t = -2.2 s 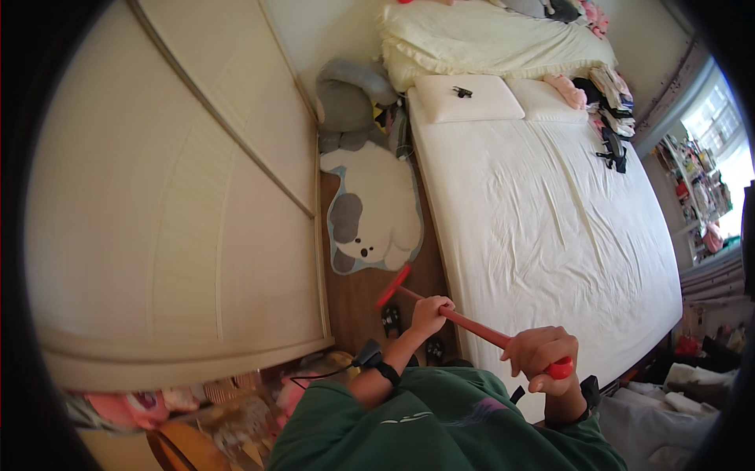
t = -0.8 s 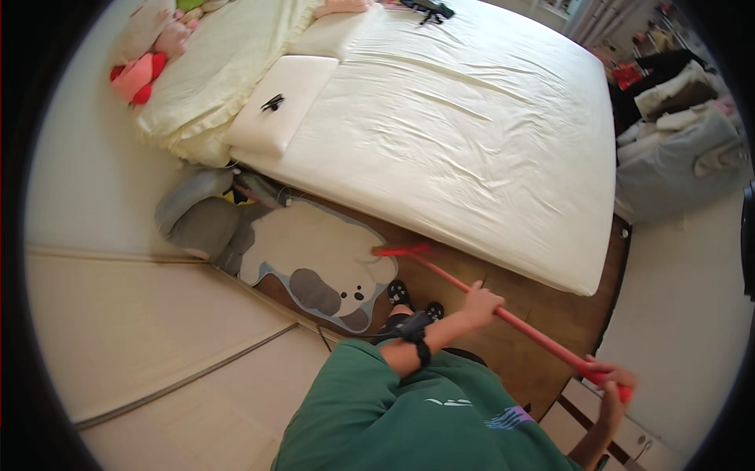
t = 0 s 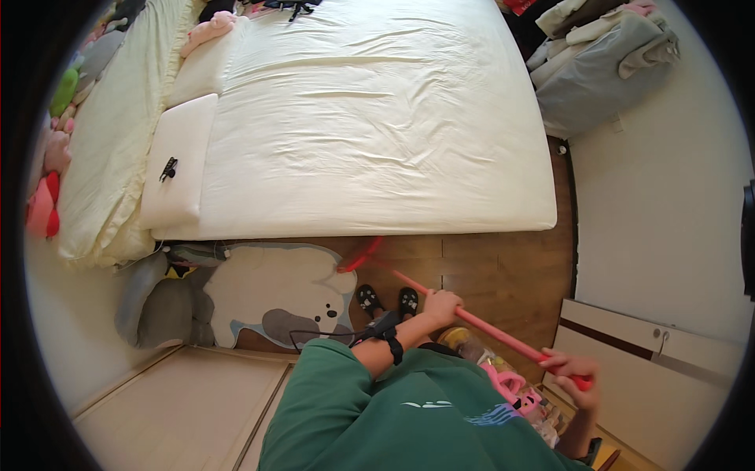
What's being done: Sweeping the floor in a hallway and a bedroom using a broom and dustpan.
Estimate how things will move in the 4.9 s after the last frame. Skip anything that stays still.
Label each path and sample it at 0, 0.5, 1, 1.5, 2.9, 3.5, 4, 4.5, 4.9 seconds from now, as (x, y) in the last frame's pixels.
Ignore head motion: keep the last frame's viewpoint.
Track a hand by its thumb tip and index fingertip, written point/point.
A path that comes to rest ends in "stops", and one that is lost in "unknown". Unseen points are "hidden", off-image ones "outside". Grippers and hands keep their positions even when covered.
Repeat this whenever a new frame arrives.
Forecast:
red broom: (465, 316) (496, 315) (440, 275) (429, 328) (284, 400) (324, 405) (394, 423) (455, 403) (475, 388)
left hand: (461, 316)/(463, 312) (495, 311)/(499, 308) (448, 257)/(443, 258) (425, 301)/(425, 299) (277, 363)/(281, 368) (312, 366)/(327, 374) (366, 384)/(376, 386) (414, 376)/(425, 372) (432, 358)/(441, 353)
right hand: (566, 384)/(563, 383) (581, 408)/(581, 401) (550, 324)/(549, 302) (513, 345)/(518, 321) (345, 409)/(335, 407) (329, 425)/(309, 420) (424, 458)/(410, 450) (507, 427)/(497, 422) (518, 440)/(501, 425)

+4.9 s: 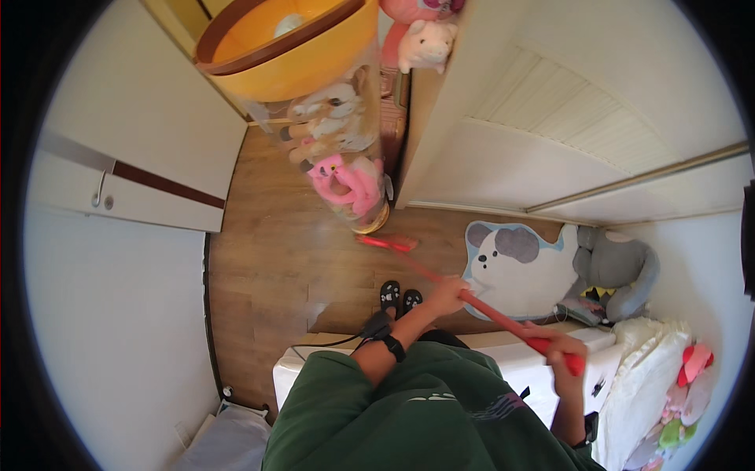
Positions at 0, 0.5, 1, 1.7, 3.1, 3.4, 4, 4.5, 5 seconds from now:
red broom: (471, 298) (490, 314) (436, 292) (304, 319) (199, 193) (182, 194) (182, 161) (187, 186) (179, 145)
left hand: (472, 296)/(462, 298) (482, 314)/(478, 311) (446, 291)/(438, 288) (353, 293)/(341, 288) (246, 189)/(245, 181) (230, 200)/(227, 195) (222, 167)/(224, 161) (224, 206)/(229, 198) (231, 165)/(231, 157)
right hand: (547, 360)/(544, 365) (532, 382)/(541, 364) (513, 341)/(511, 341) (323, 444)/(341, 411) (136, 185)/(157, 182) (129, 133)/(146, 144) (137, 142)/(144, 150) (144, 147)/(149, 159) (107, 82)/(120, 95)

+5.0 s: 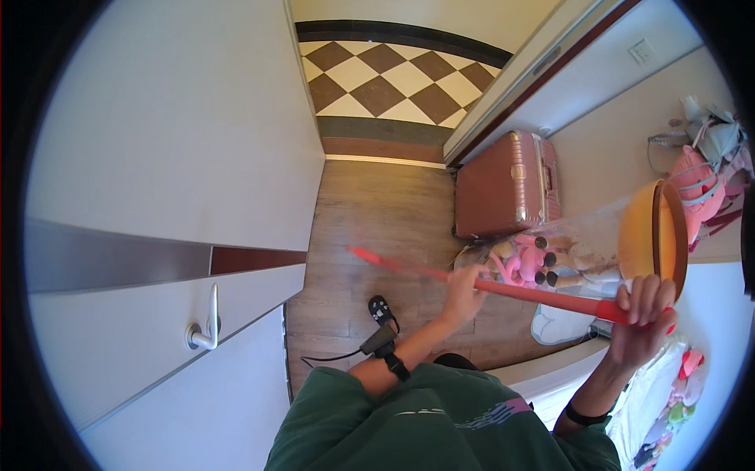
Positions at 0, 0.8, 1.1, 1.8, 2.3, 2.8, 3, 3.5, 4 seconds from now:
red broom: (490, 286) (519, 300) (498, 280) (574, 354) (541, 371) (521, 435) (519, 447) (539, 445) (554, 432)
white door with brown stripe and silver handle: (206, 188) (206, 188) (206, 188) (206, 188) (206, 188) (190, 134) (199, 128) (259, 124) (346, 88)
left hand: (482, 281)/(481, 271) (504, 295)/(511, 288) (485, 279)/(489, 274) (470, 315)/(466, 294) (197, 394)/(178, 382) (129, 350)/(113, 340) (138, 355)/(128, 349) (313, 368)/(255, 352) (487, 284)/(435, 261)
right hand: (678, 313)/(653, 319) (659, 342)/(639, 354) (573, 320)/(576, 333) (608, 353)/(603, 357) (555, 373)/(559, 371) (602, 460)/(592, 457) outside/(582, 470) (593, 454)/(583, 454) (590, 440)/(580, 441)

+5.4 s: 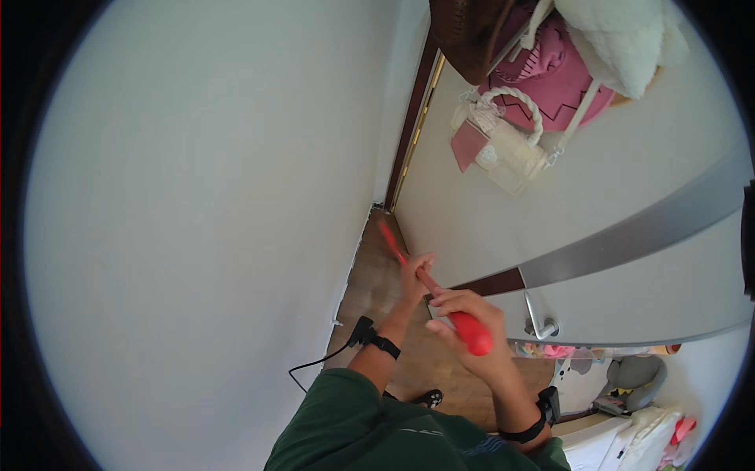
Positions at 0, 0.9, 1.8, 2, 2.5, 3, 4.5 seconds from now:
red broom: (426, 279) (369, 255) (355, 251) (356, 271) (397, 290) (415, 341) (464, 416)
left hand: (429, 262)/(431, 258) (376, 241)/(379, 250) (364, 238)/(367, 245) (365, 259)/(367, 267) (411, 282)/(398, 286) (429, 333)/(414, 334) (442, 401)/(445, 397)
right hand: (434, 325)/(445, 314) (340, 287)/(347, 280) (318, 300)/(319, 290) (329, 328)/(328, 320) (387, 373)/(403, 365) (436, 429)/(456, 422) (532, 462)/(533, 451)

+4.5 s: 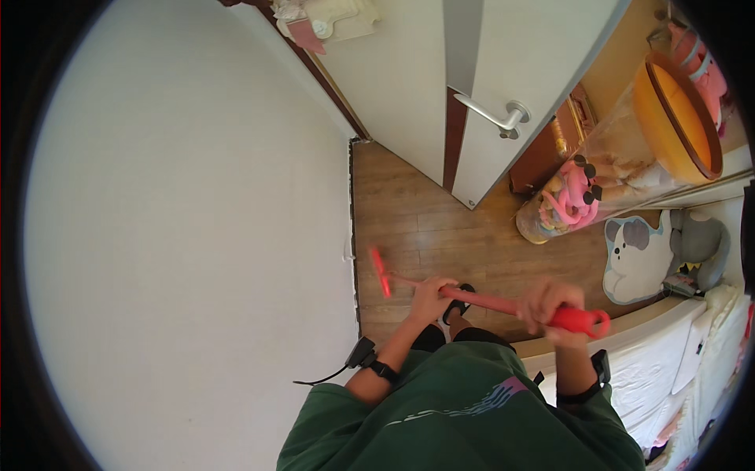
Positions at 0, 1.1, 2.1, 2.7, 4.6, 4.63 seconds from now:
red broom: (458, 293) (495, 296) (541, 417) (573, 396) (526, 326) (526, 326)
white door with brown stripe and silver handle: (431, 71) (431, 71) (425, 14) (333, 94) (263, 120) (263, 120)
left hand: (452, 291)/(455, 285) (494, 297)/(496, 293) (502, 136)/(488, 117) (392, 211)/(368, 188) (274, 266)/(264, 252) (273, 266)/(264, 252)
right hand: (547, 342)/(551, 324) (527, 319)/(522, 343) (544, 425)/(543, 437) (594, 386)/(592, 401) (578, 307)/(583, 326) (578, 306)/(583, 326)

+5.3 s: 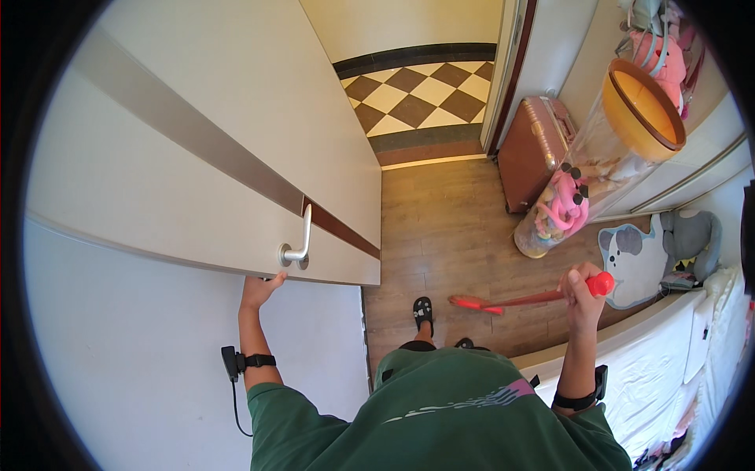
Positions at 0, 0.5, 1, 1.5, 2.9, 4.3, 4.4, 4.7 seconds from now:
red broom: (531, 299) (532, 300) (545, 304) (494, 247) (507, 163) (491, 70) (492, 68) (477, 38)
left hand: (284, 276)/(274, 262) (282, 276)/(270, 260) (281, 273)/(262, 267) (491, 292)/(485, 269) (508, 186)/(506, 183) (515, 119)/(512, 113) (515, 119)/(512, 111) (459, 179)/(459, 176)
right hand: (572, 272)/(578, 290) (573, 272)/(580, 291) (581, 282)/(586, 301) (562, 231)/(561, 257) (528, 131)/(546, 143) outside outside outside

